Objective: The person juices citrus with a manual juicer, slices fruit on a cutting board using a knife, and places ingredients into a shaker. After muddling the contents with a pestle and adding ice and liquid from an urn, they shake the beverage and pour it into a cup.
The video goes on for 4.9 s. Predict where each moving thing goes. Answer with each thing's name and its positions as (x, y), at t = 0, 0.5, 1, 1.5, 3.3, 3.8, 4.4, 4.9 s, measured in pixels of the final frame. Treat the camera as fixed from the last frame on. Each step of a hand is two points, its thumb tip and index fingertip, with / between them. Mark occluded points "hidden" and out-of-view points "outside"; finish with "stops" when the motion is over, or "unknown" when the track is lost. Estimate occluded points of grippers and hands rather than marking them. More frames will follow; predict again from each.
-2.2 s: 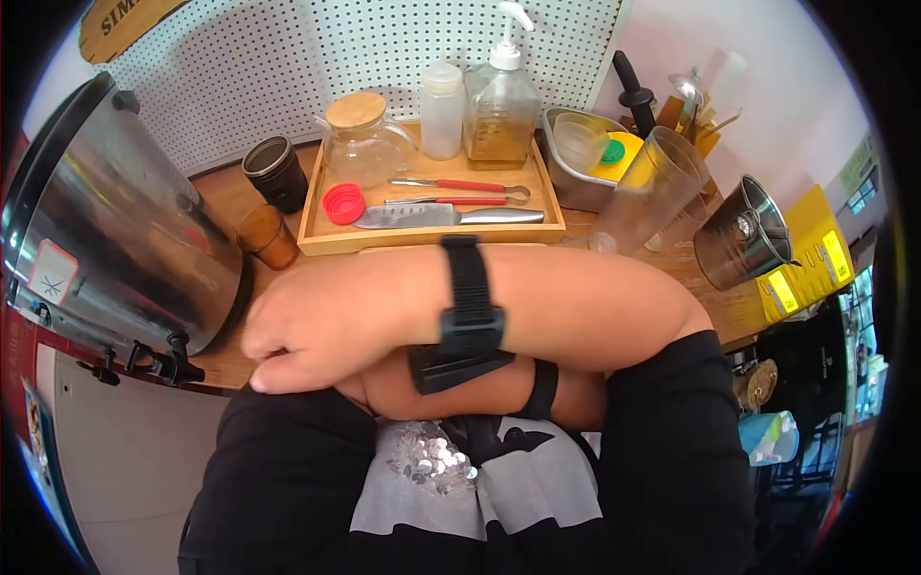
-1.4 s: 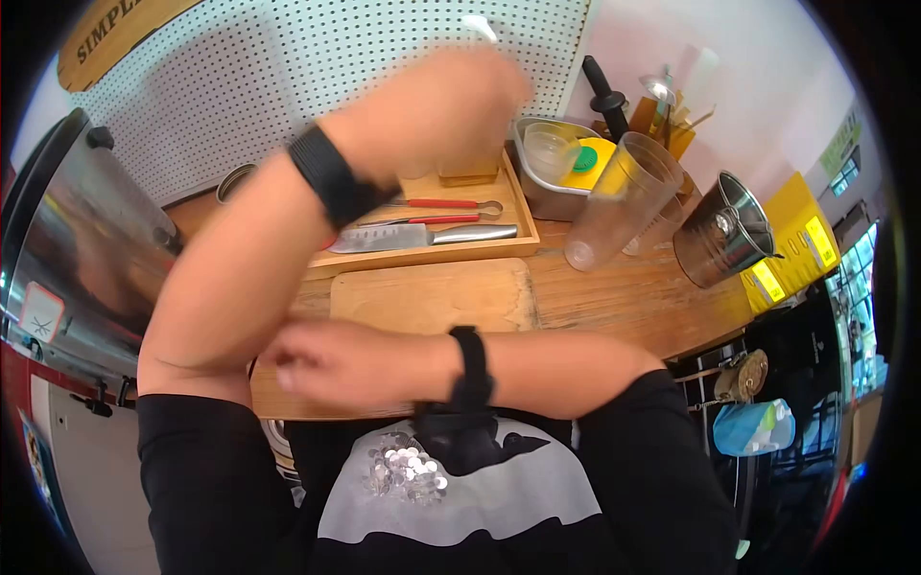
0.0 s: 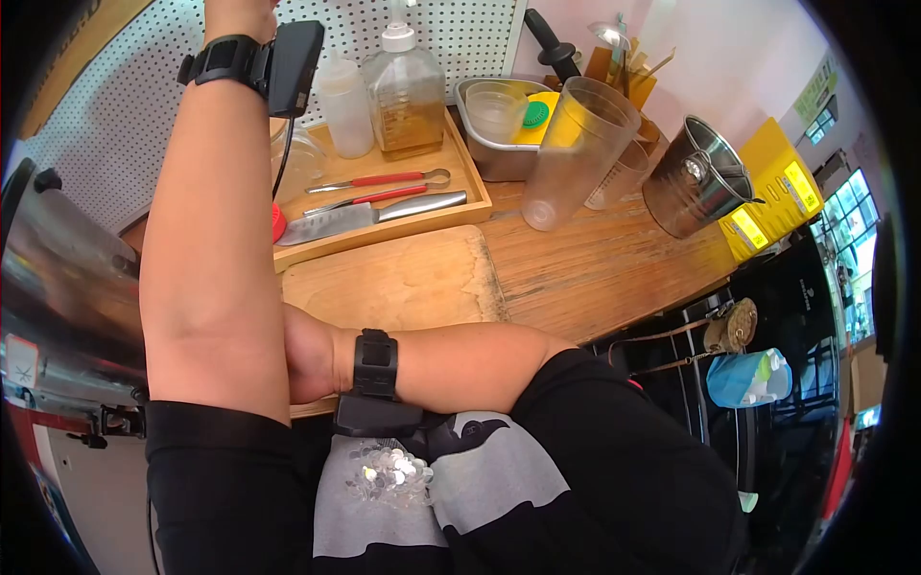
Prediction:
left hand: outside (677, 11)/(666, 25) (720, 436)/(712, 414) (718, 425)/(704, 410) unknown

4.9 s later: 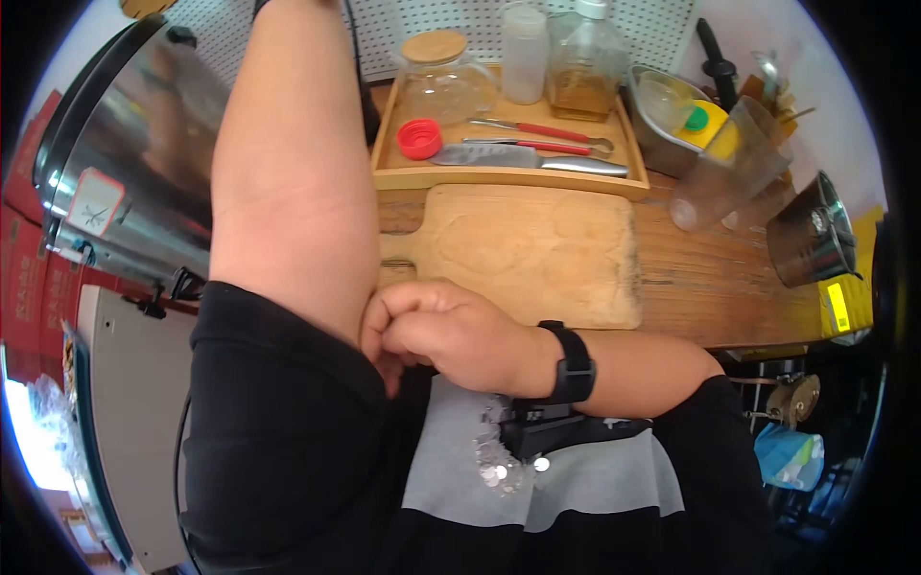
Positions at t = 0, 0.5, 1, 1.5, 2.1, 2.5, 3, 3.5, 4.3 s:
left hand: outside outside outside outside outside outside outside outside (461, 36)/(456, 35)
right hand: (382, 345)/(360, 360) (406, 156)/(302, 176) (399, 248)/(328, 268) (398, 258)/(346, 278) (415, 240)/(398, 238) (417, 241)/(405, 237) (430, 230)/(409, 244) (414, 250)/(406, 226) (281, 425)/(224, 352)

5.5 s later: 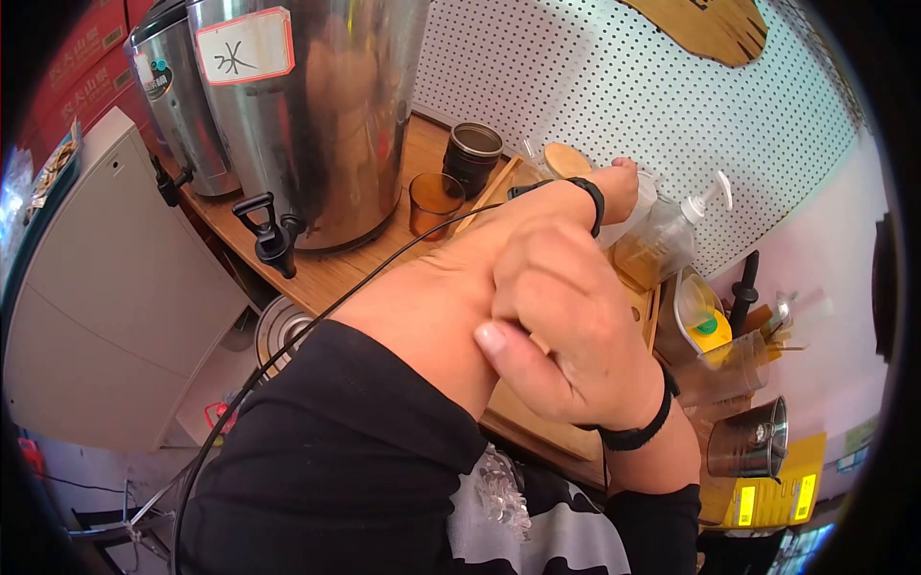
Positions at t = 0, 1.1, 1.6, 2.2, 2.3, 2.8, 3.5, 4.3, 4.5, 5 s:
tall clear plastic shaker cup: (715, 377) (715, 377) (715, 377) (715, 377) (715, 377) (715, 377) (718, 369) (600, 275) (493, 251) (491, 284)
left hand: (604, 203)/(604, 193) (611, 232)/(610, 221) (629, 210)/(624, 205) (580, 60)/(579, 71) (608, 110)/(606, 120) (492, 302)/(494, 302) (545, 320)/(551, 309) (571, 362)/(556, 229) (471, 343)/(438, 204) (441, 365)/(438, 231)
right hand: (483, 343)/(505, 323) (426, 445)/(436, 411) (503, 307)/(502, 305) (563, 348)/(565, 343) (641, 381)/(638, 377) (692, 460)/(699, 449) (677, 385)/(707, 380) (607, 348)/(627, 307) (617, 308)/(623, 290) (623, 304)/(626, 292)

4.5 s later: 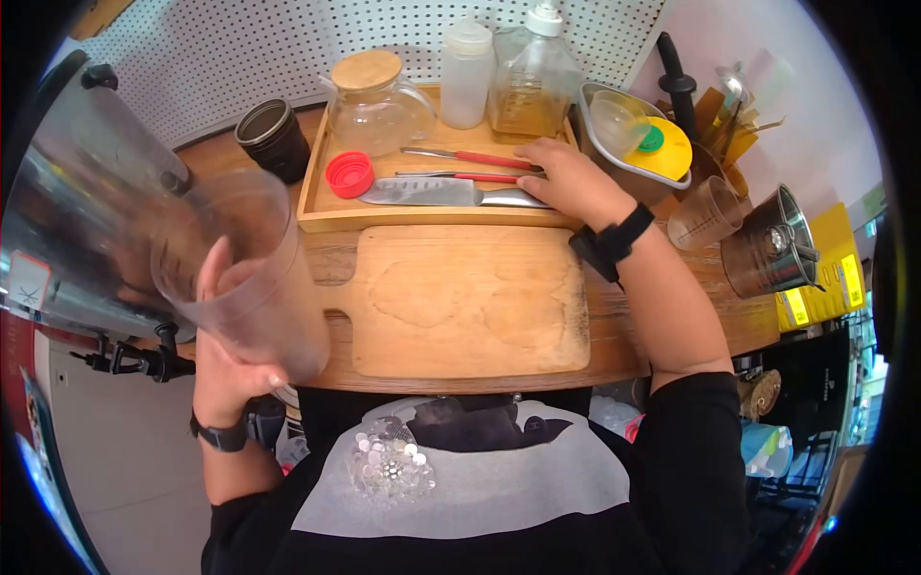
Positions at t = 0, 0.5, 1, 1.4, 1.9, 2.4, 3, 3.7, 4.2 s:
tall clear plastic shaker cup: (247, 273) (293, 290) (345, 280) (362, 299) (372, 299) (381, 297) (340, 289) (377, 300) (376, 298)
red-handled metal tongs: (472, 165) (481, 156) (533, 290) (536, 269) (570, 302) (487, 304) (506, 281) (558, 286) (529, 281)
left hand: (288, 380)/(224, 237) (310, 394)/(247, 256) (328, 376)/(287, 245) (340, 378)/(322, 254) (342, 379)/(339, 260) (353, 375)/(350, 256) (319, 363)/(310, 250) (356, 380)/(350, 257) (334, 374)/(341, 258)
right hand: (520, 180)/(519, 155) (527, 171)/(526, 155) (582, 321)/(581, 278) (579, 307)/(577, 273) (618, 334)/(615, 292) (560, 324)/(547, 279) (562, 310)/(550, 277) (604, 324)/(599, 286) (582, 318)/(572, 274)

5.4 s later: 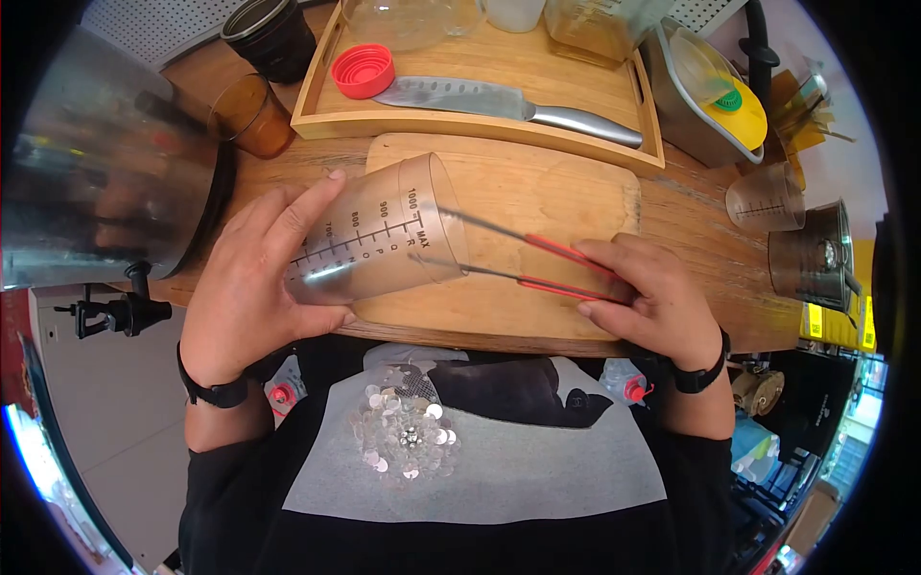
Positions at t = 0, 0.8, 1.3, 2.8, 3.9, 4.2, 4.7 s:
tall clear plastic shaker cup: (377, 230) (370, 233) (386, 236) (756, 162) stops
red-handled metal tongs: (524, 260) (590, 151) (518, 70) (535, 80) stops
wooden cutting board with handle: (499, 240) (499, 240) (499, 240) (490, 232) hidden hidden outside
left hand: (333, 321)/(337, 174) (328, 323)/(334, 177) (330, 321)/(333, 180) (306, 253)/(309, 208) unknown
right hand: (596, 302)/(590, 245) (641, 220)/(633, 166) (570, 97)/(569, 70) (709, 194)/(755, 171) unknown

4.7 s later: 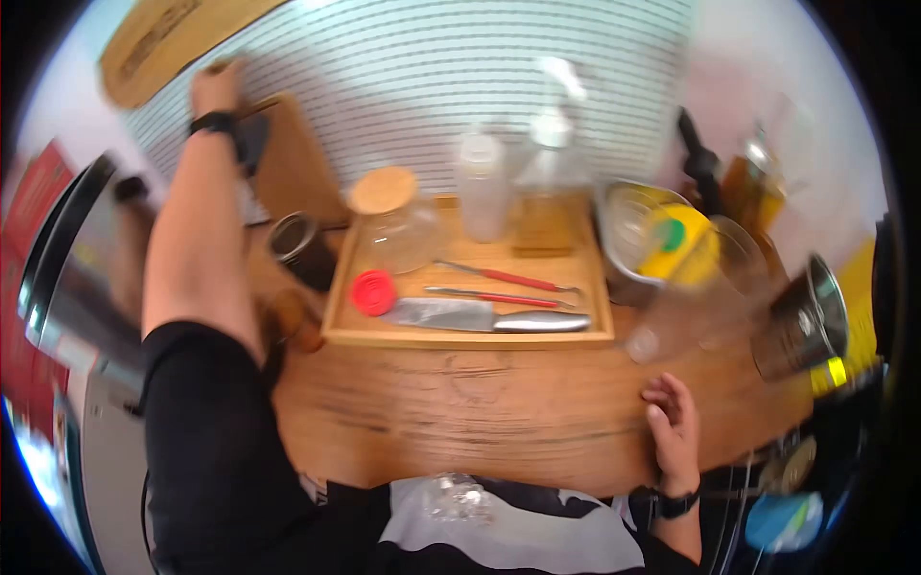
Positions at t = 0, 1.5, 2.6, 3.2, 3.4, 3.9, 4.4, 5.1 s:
tall clear plastic shaker cup: (701, 292) (675, 282) (704, 298) (713, 323) (704, 329) (709, 301) (557, 324) (469, 356)
metal ice scoop: (829, 316) (829, 316) (830, 314) (840, 301) (823, 327) (869, 266) (824, 316) hidden
left hand: (238, 59)/(221, 73) (690, 345)/(653, 228) (692, 373)/(695, 255) (687, 387)/(709, 274) (691, 390)/(708, 276) (692, 375)/(696, 258) (579, 433)/(548, 268) (483, 454)/(458, 309)
right hand: (648, 411)/(660, 374) (834, 364)/(850, 346) (860, 358)/(855, 360) unknown

